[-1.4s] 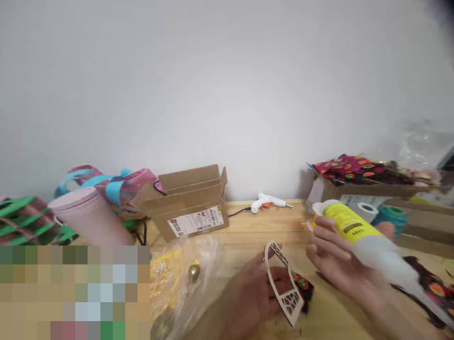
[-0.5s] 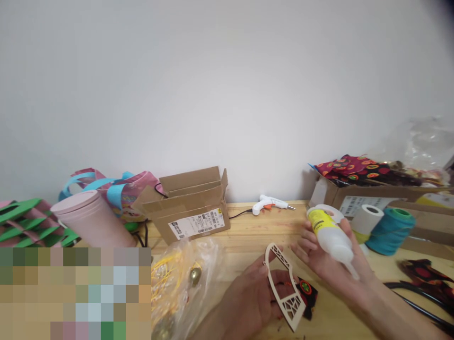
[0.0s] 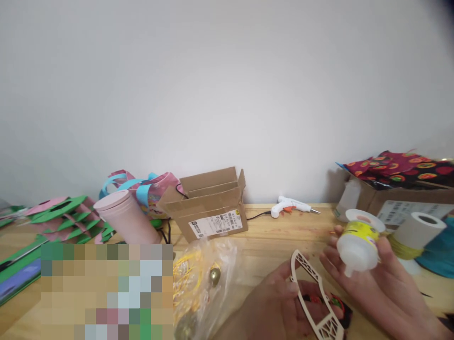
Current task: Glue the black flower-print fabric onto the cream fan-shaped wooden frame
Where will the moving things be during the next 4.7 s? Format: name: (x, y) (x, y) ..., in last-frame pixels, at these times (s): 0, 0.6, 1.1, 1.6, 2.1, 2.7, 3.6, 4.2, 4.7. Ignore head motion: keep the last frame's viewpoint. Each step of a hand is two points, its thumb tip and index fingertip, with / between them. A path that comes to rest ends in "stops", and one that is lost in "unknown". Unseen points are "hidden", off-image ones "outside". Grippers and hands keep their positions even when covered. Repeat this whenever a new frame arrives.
cream fan-shaped wooden frame: (314, 299) (310, 297) (315, 299) (321, 305) (324, 309) stops
glue bottle with yellow label: (358, 245) (360, 248) (365, 249) (370, 244) (369, 244) (382, 246) (380, 248) (384, 251) (386, 252)
left hand: (301, 289)/(311, 262) (298, 282)/(310, 265) (310, 298)/(313, 265) (308, 291)/(320, 276) (313, 297)/(319, 270) (320, 305)/(333, 280) (305, 277)/(334, 277) stops
right hand: (379, 237)/(345, 227) (383, 242)/(353, 225) (382, 244)/(360, 221) (390, 238)/(360, 219) (400, 241)/(362, 220) (369, 246)/(360, 226) (361, 251)/(361, 216) (359, 254)/(357, 222) (357, 254)/(354, 237)

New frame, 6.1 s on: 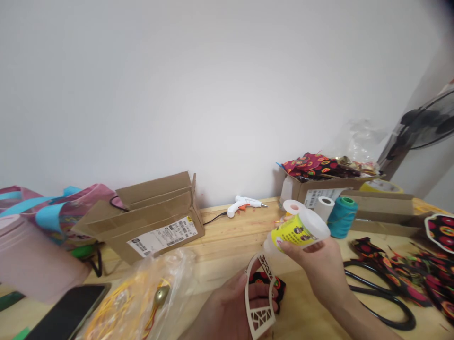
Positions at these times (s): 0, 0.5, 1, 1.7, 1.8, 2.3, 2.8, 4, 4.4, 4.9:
glue bottle with yellow label: (296, 233) (297, 233) (298, 234) (296, 239) (296, 239) (298, 242) (300, 244) (294, 268) (292, 276) (292, 265)
left hand: (249, 272)/(267, 263) (248, 273)/(266, 260) (248, 272)/(265, 259) (250, 274)/(265, 265) (249, 272)/(266, 264) (245, 266)/(265, 267) (246, 264)/(267, 265) (248, 265)/(271, 275) (246, 264)/(273, 277) (248, 269)/(272, 283)
right hand: (278, 240)/(281, 231) (281, 239)/(284, 227) (280, 238)/(283, 222) (280, 246)/(283, 226) (279, 247)/(283, 225) (281, 255)/(283, 235) (279, 258)/(283, 241) (279, 295)/(277, 256) (277, 309)/(273, 260) (274, 298)/(274, 254)

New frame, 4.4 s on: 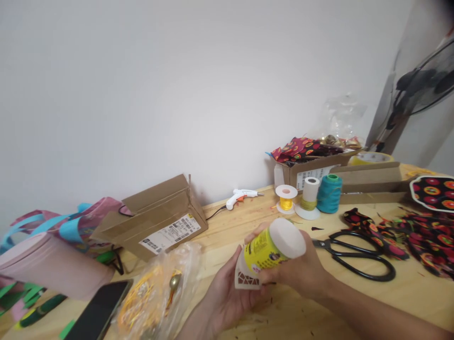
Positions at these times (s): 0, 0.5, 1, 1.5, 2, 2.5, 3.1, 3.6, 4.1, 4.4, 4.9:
cream fan-shaped wooden frame: (247, 269) (249, 269) (243, 270) (243, 262) (227, 238) (229, 240) (229, 241) (227, 240) (232, 243) (231, 243) (227, 243)
glue bottle with yellow label: (271, 247) (273, 239) (268, 260) (271, 247) (281, 230) (279, 237) (282, 228) (283, 229) (285, 227) (285, 228) (283, 230)
left hand: (242, 246)/(264, 253) (244, 250)/(265, 258) (242, 248)/(262, 252) (238, 242)/(258, 239) (214, 236)/(224, 222) (216, 239)/(226, 224) (215, 240)/(225, 224) (215, 239)/(226, 225) (220, 241)/(235, 228) stops
right hand: (259, 273)/(256, 237) (257, 266)/(258, 233) (258, 294)/(253, 250) (258, 278)/(253, 240) (265, 247)/(265, 226) (263, 256)/(263, 228) (265, 246)/(266, 223) (266, 248)/(269, 224) (267, 244)/(271, 219) (267, 246)/(271, 220) (267, 253)/(269, 223)

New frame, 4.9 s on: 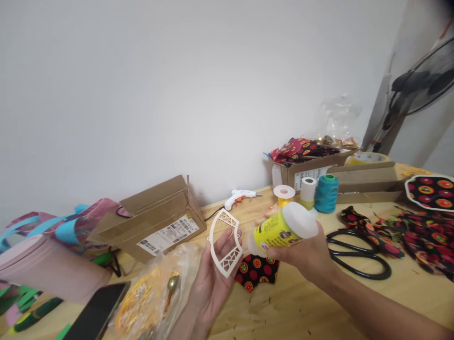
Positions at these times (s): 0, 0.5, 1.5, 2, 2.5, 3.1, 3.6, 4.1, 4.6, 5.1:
cream fan-shaped wooden frame: (226, 244) (230, 246) (235, 252) (234, 253) (234, 255) (237, 261) (236, 261) (242, 267) stops
glue bottle with yellow label: (280, 230) (283, 229) (287, 221) (292, 213) (293, 215) (294, 215) (295, 214) (298, 212) (299, 211) (296, 216)
left hand: (214, 241)/(230, 229) (217, 241)/(235, 231) (221, 245)/(240, 237) (222, 245)/(240, 237) (221, 246)/(239, 238) (225, 250)/(245, 245) (225, 250)/(247, 246) (230, 254)/(253, 252) (230, 253)/(253, 251) (234, 254)/(259, 253)
right hand: (265, 253)/(267, 224) (266, 249)/(270, 222) (268, 238)/(272, 218) (271, 230)/(276, 210) (270, 229)/(276, 210) (273, 230)/(278, 209) stops

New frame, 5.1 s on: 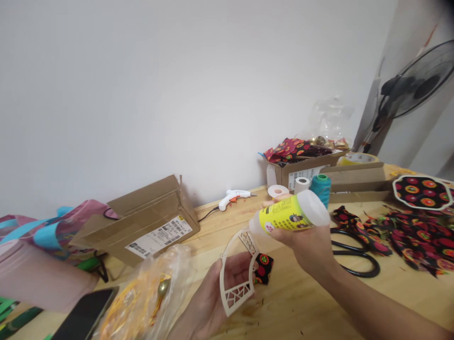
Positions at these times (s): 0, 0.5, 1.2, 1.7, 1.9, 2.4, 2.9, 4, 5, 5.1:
glue bottle with yellow label: (289, 216) (290, 211) (283, 228) (288, 213) (284, 223) (280, 225) (282, 229) (284, 221) (289, 215) (289, 215)
right hand: (267, 228)/(273, 207) (267, 224)/(273, 210) (262, 241)/(265, 218) (265, 229)/(271, 212) (262, 235)/(268, 214) (260, 243)/(265, 221) (261, 247)/(264, 222) (262, 235)/(267, 213) (265, 227)/(271, 212) (266, 228)/(271, 215)

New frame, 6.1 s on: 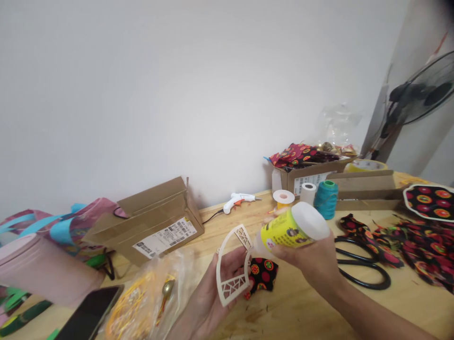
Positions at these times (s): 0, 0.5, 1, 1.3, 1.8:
glue bottle with yellow label: (290, 230) (285, 245) (284, 246) (287, 248) (274, 263)
right hand: (268, 250)/(274, 225) (268, 272)/(268, 239) (269, 275)/(270, 235) (271, 277)/(269, 234) (261, 294)/(258, 251)

